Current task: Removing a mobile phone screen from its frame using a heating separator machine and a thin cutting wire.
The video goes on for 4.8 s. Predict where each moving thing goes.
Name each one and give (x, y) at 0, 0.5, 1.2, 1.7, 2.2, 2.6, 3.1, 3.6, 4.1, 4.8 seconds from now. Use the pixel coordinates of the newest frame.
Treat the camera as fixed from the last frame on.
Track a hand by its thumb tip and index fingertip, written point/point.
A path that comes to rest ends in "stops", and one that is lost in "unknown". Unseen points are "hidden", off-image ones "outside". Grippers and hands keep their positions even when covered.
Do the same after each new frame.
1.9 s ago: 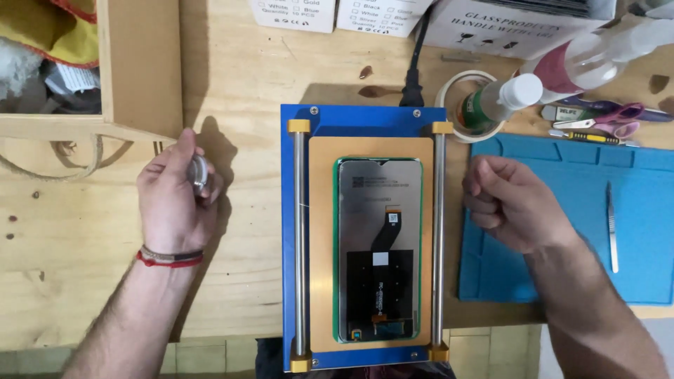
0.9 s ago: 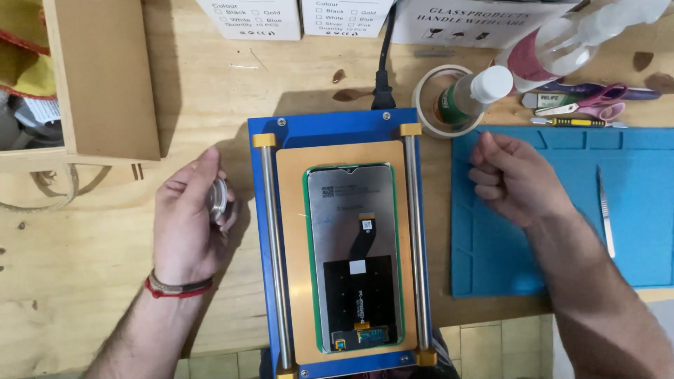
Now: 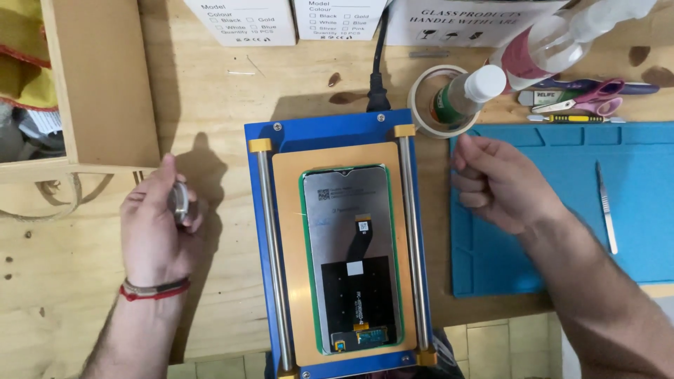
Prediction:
small round spool of cutting wire: (180, 202) (206, 197) (168, 210) (188, 221) (206, 223) (212, 213) (168, 208) (185, 210) (179, 210) (154, 203)
short metal rod (wire handle): hidden hidden hidden hidden (483, 191) (495, 174) (461, 197) (473, 189) (465, 188) (455, 195)
left hand: (168, 160)/(178, 193) (200, 155)/(209, 183) (147, 187)/(172, 190) (180, 204)/(176, 200) (200, 204)/(202, 203) (223, 192)/(221, 202) (168, 185)/(167, 202) (186, 185)/(184, 199) (175, 185)/(178, 206) (140, 178)/(155, 195)
right hand: (466, 140)/(467, 166) (480, 127)/(478, 149) (456, 158)/(456, 176) (470, 178)/(460, 184) (480, 161)/(476, 171) (492, 145)/(486, 154) (455, 170)/(450, 177) (466, 161)/(461, 170) (460, 164)/(452, 172) (451, 170)/(444, 175)

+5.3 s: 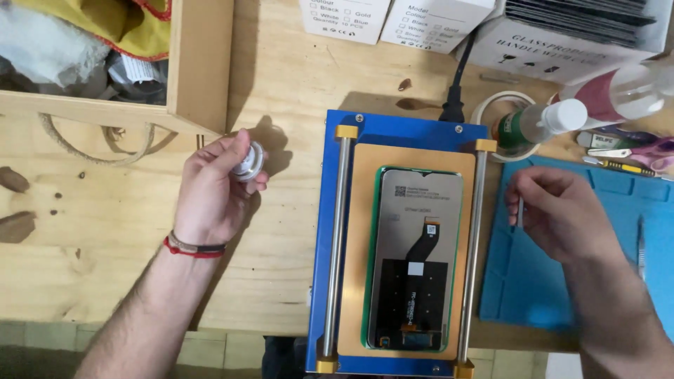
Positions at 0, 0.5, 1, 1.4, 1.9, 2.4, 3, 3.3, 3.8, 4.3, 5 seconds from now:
small round spool of cutting wire: (247, 161) (262, 170) (234, 165) (231, 169) (251, 171) (211, 168) (221, 168) (223, 168) (194, 172) (177, 172) (142, 184)
short metal rod (wire handle): (520, 212) (511, 205) (497, 209) (509, 209) (505, 199) (495, 212) (506, 208) (501, 210) (507, 227) (551, 240) (583, 257)
left hand: (245, 134)/(253, 149) (258, 140)/(266, 161) (225, 139)/(235, 155) (224, 143)/(233, 156) (243, 146)/(248, 165) (198, 145)/(211, 155) (209, 145)/(219, 159) (211, 144)/(218, 157) (179, 151)/(193, 163) (164, 150)/(182, 158) (125, 153)/(151, 159)
right hand: (522, 184)/(512, 196) (511, 180)/(501, 185) (492, 184)/(485, 186) (504, 180)/(494, 184) (501, 170)/(490, 172) (482, 186)/(476, 189) (495, 179)/(485, 180) (487, 181)/(478, 186) (490, 199)/(484, 200) (533, 210)/(516, 210) (564, 228)/(542, 231)

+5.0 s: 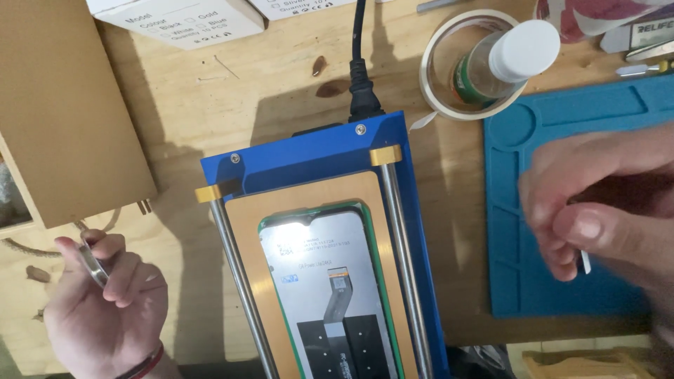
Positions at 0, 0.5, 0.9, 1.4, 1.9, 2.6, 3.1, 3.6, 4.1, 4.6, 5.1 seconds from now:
small round spool of cutting wire: (94, 264) (148, 232) (137, 226) (149, 231) (151, 229) (157, 227) (164, 223) (165, 218) (178, 202) (174, 185) (197, 155)
short metal rod (wire handle): (584, 259) (523, 190) (482, 204) (480, 199) (485, 193) (483, 182) (487, 168) (511, 161) (568, 138) (629, 158) (645, 157)
left hand: (67, 242)/(89, 240) (123, 213)/(139, 219) (122, 215)/(128, 215) (132, 222)/(139, 220) (135, 220)/(141, 219) (138, 218)/(147, 219) (144, 212)/(155, 212) (143, 206)/(159, 206) (151, 174)/(172, 190) (159, 147)/(175, 165) (198, 115)/(208, 134)
right hand: (549, 220)/(524, 222) (487, 152)/(481, 163) (443, 176)/(442, 177) (442, 169)/(440, 165) (447, 165)/(444, 162) (448, 151)/(445, 148) (452, 132)/(448, 132) (480, 119)/(477, 123) (543, 78)/(545, 92) (604, 100)/(612, 117) (620, 109)/(622, 122)

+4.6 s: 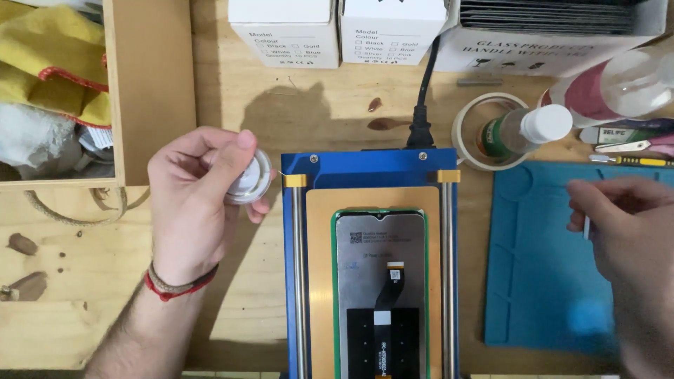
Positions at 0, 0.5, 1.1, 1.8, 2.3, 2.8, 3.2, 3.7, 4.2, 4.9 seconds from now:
small round spool of cutting wire: (247, 176) (272, 155) (226, 180) (203, 216) (202, 223) (199, 285) (220, 279) (239, 291) (238, 304) (249, 303)
short metal rod (wire handle): (587, 226) (596, 228) (579, 200) hidden hidden hidden hidden hidden (529, 308) (518, 353)
left hand: (248, 141)/(251, 159) (286, 123)/(284, 140) (213, 150)/(221, 167) (196, 196)/(198, 205) (207, 199)/(199, 203) (195, 271)/(195, 269) (222, 271)/(229, 260) (231, 275)/(243, 283) (237, 284)/(252, 296) (249, 278)/(260, 289)
right hand: (570, 180)/(575, 193) (579, 189)/(580, 199) (561, 161)/(562, 161) (594, 178)/(595, 200) unknown

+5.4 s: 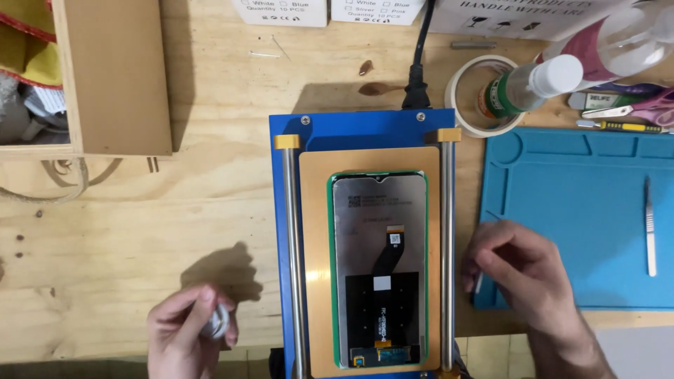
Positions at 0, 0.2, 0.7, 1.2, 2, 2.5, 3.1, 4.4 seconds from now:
small round spool of cutting wire: (216, 320) (242, 292) (217, 365) (242, 316) (236, 331) outside outside (176, 301)
short metal rod (wire handle): (478, 282) (500, 330) (485, 272) (523, 339) (528, 355) (491, 345) (548, 371) (521, 262)
left hand: (209, 297)/(222, 296) (241, 267)/(255, 273) (216, 335)/(228, 340) (247, 293)/(259, 294) (240, 307)/(251, 310) (177, 361)/(188, 360) (141, 373)/(150, 370) (211, 287)/(207, 288)
right hand: (485, 256)/(476, 267) (505, 298)/(497, 311) (489, 245)/(481, 254) (519, 305)/(514, 317) (517, 325)/(515, 337) (477, 322)/(478, 332) (533, 336)/(535, 353) (510, 238)/(508, 245)

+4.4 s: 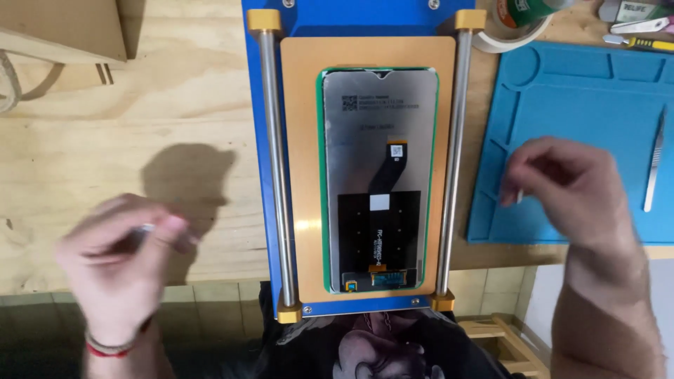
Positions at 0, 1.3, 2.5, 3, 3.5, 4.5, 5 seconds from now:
small round spool of cutting wire: (145, 231) (137, 167) (153, 136) (136, 124) (170, 175) (167, 240) (193, 245)
short metal rod (wire handle): (519, 196) (507, 160) (516, 122) (518, 127) (493, 197) (485, 195) (507, 216)
left hand: (186, 217)/(181, 218) (161, 138)/(156, 143) (177, 100)/(175, 121) (162, 85)/(159, 106) (178, 147)/(184, 163) (176, 208)/(194, 224) (196, 225)/(209, 225)
right hand: (510, 171)/(508, 179) (494, 134)/(489, 138) (504, 86)/(504, 91) (509, 88)/(510, 95) (494, 171)/(485, 180) (482, 171)/(476, 177) (496, 190)/(492, 197)

